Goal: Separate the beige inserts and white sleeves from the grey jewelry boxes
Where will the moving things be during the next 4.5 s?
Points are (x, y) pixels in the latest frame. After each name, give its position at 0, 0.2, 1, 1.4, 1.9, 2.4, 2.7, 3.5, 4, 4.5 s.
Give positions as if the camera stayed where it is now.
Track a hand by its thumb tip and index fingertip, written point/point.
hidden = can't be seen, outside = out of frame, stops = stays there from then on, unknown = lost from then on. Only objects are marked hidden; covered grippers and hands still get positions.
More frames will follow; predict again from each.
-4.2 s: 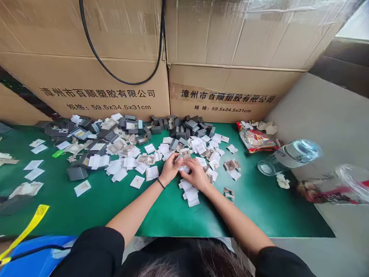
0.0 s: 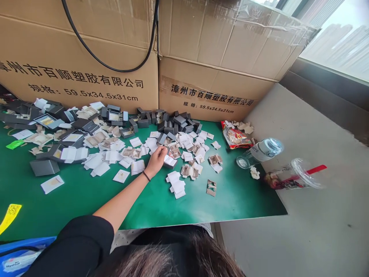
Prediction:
grey hinged jewelry box: (170, 162) (170, 162) (185, 155) (188, 154) (189, 154) (190, 151) (187, 148) (189, 149) stops
left hand: (168, 148)/(168, 152) (168, 148)/(168, 152) (180, 142)/(185, 140) (183, 146)/(189, 144) (186, 148)/(191, 145) (191, 153)/(190, 146) (187, 149)/(187, 147) (188, 151)/(187, 144) stops

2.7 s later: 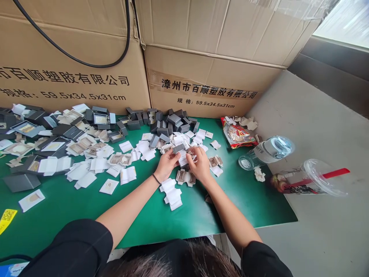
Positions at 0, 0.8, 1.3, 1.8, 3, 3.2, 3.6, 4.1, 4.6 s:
grey hinged jewelry box: (180, 152) (183, 153) (184, 151) (184, 150) (181, 153) (179, 156) (185, 159) (190, 152) (192, 154)
left hand: (181, 154)/(181, 150) (181, 155)/(181, 147) (182, 156)/(181, 147) (180, 155)/(179, 146) (184, 157)/(182, 149) (181, 157)/(182, 148) (183, 157)/(183, 150) (184, 164)/(183, 146) (182, 164)/(185, 147)
right hand: (188, 155)/(188, 152) (182, 161)/(184, 154) (182, 160)/(183, 157) (183, 158)/(183, 155) (185, 156)/(185, 153) (188, 155)/(186, 150) (190, 154)/(187, 148) (187, 160)/(191, 160) (188, 159)/(191, 159)

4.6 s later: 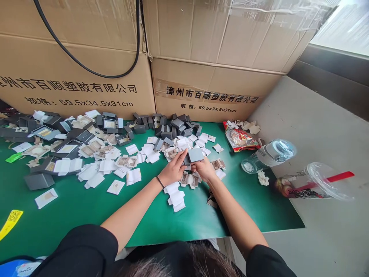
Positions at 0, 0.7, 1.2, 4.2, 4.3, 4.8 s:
grey hinged jewelry box: (195, 156) (194, 155) (184, 132) hidden hidden hidden
left hand: (185, 166)/(188, 149) (185, 165)/(187, 149) (184, 143)/(188, 128) (143, 148)/(144, 140) (139, 144)/(135, 134) (143, 140)/(146, 137)
right hand: (191, 162)/(194, 161) (189, 164)/(192, 162) (201, 160)/(197, 148) (184, 153)/(183, 146) (185, 154)/(184, 148) (186, 154)/(184, 150)

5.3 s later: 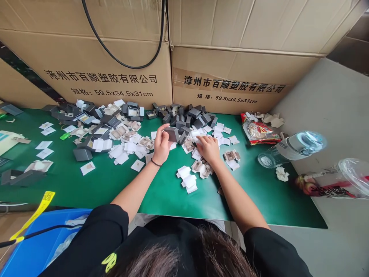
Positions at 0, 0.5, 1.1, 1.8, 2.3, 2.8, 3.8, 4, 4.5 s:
grey hinged jewelry box: (172, 135) (178, 145) (176, 138) (174, 141) (181, 142) (185, 149) (188, 147) stops
white paper sleeve: hidden hidden hidden (201, 142) (194, 143) (189, 146) hidden hidden hidden
left hand: (167, 133)/(169, 126) (176, 138)/(182, 134) (172, 134)/(178, 135) (172, 134)/(182, 136) (178, 137)/(188, 140) (185, 143)/(188, 145) (189, 147)/(190, 140) (189, 150)/(192, 141) (186, 153)/(190, 143)
right hand: (199, 144)/(196, 138) (189, 153)/(186, 147) (186, 158)/(189, 148) (199, 146)/(196, 145) (201, 143)/(199, 144) (190, 151)/(187, 153) (188, 152)/(187, 154) (188, 153)/(187, 156) (192, 150)/(188, 148)

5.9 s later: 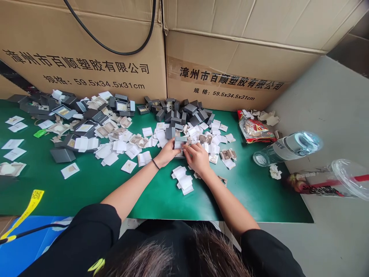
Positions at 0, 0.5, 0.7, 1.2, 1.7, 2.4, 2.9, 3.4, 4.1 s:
grey hinged jewelry box: (179, 145) (177, 144) (178, 144) (178, 145) (178, 144) (177, 145) (178, 146) (178, 146) (185, 151)
beige folded insert: hidden hidden hidden hidden (194, 137) (188, 143) (188, 144) (189, 143) (186, 147)
left hand: (183, 150)/(184, 139) (183, 148)/(183, 140) (183, 148)/(182, 139) (183, 148)/(182, 140) (182, 147)/(182, 139) (183, 145)/(182, 139) (183, 150)/(183, 141) (181, 142)/(184, 139) (184, 146)/(185, 144)
right hand: (187, 149)/(184, 145) (191, 151)/(193, 144) (192, 153)/(194, 146) (195, 149)/(195, 146) (201, 142)/(198, 135) (195, 146)/(190, 140) (195, 146)/(190, 140) (195, 146)/(191, 141) (192, 149)/(187, 142)

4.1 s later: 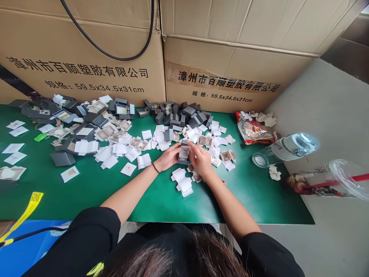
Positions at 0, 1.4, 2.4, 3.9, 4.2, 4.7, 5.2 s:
left hand: (183, 148)/(185, 146) (184, 145)/(186, 145) (185, 147)/(187, 147) (189, 150)/(189, 151) (188, 150)/(188, 151) (189, 152)/(189, 150) (187, 154)/(188, 151)
right hand: (191, 151)/(187, 144) (191, 146)/(193, 152) (189, 149)/(190, 144) (190, 149)/(189, 151) stops

